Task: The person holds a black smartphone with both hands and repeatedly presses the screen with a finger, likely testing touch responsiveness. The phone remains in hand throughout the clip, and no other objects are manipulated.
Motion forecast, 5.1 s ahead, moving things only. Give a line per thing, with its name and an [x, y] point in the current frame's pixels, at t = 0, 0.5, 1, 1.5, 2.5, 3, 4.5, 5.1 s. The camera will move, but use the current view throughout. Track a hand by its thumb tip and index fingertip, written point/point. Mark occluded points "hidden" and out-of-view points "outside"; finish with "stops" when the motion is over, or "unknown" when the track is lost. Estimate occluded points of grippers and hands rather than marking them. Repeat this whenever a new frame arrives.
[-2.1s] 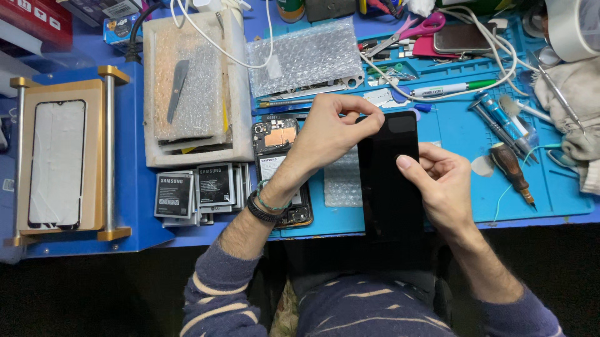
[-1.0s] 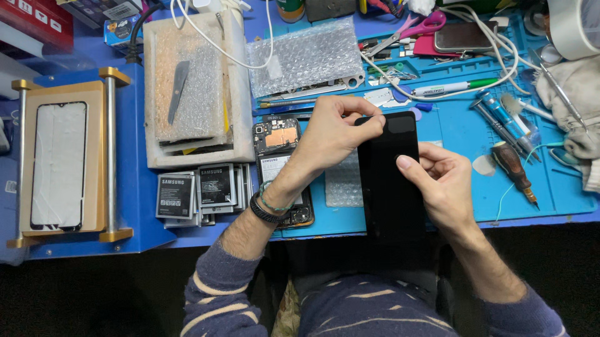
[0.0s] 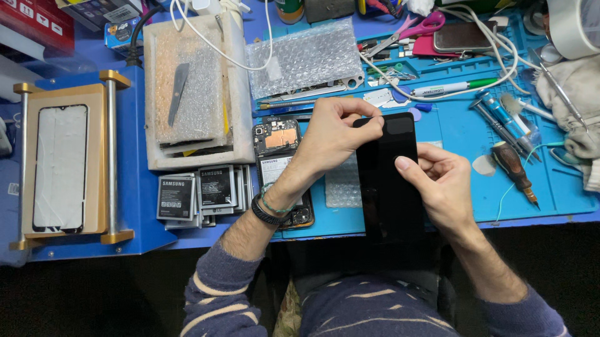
left hand: [391, 122]/[389, 118] [390, 121]/[388, 117] [391, 121]/[390, 117] [390, 121]/[389, 118] [392, 123]/[390, 121] [392, 129]/[390, 125] stops

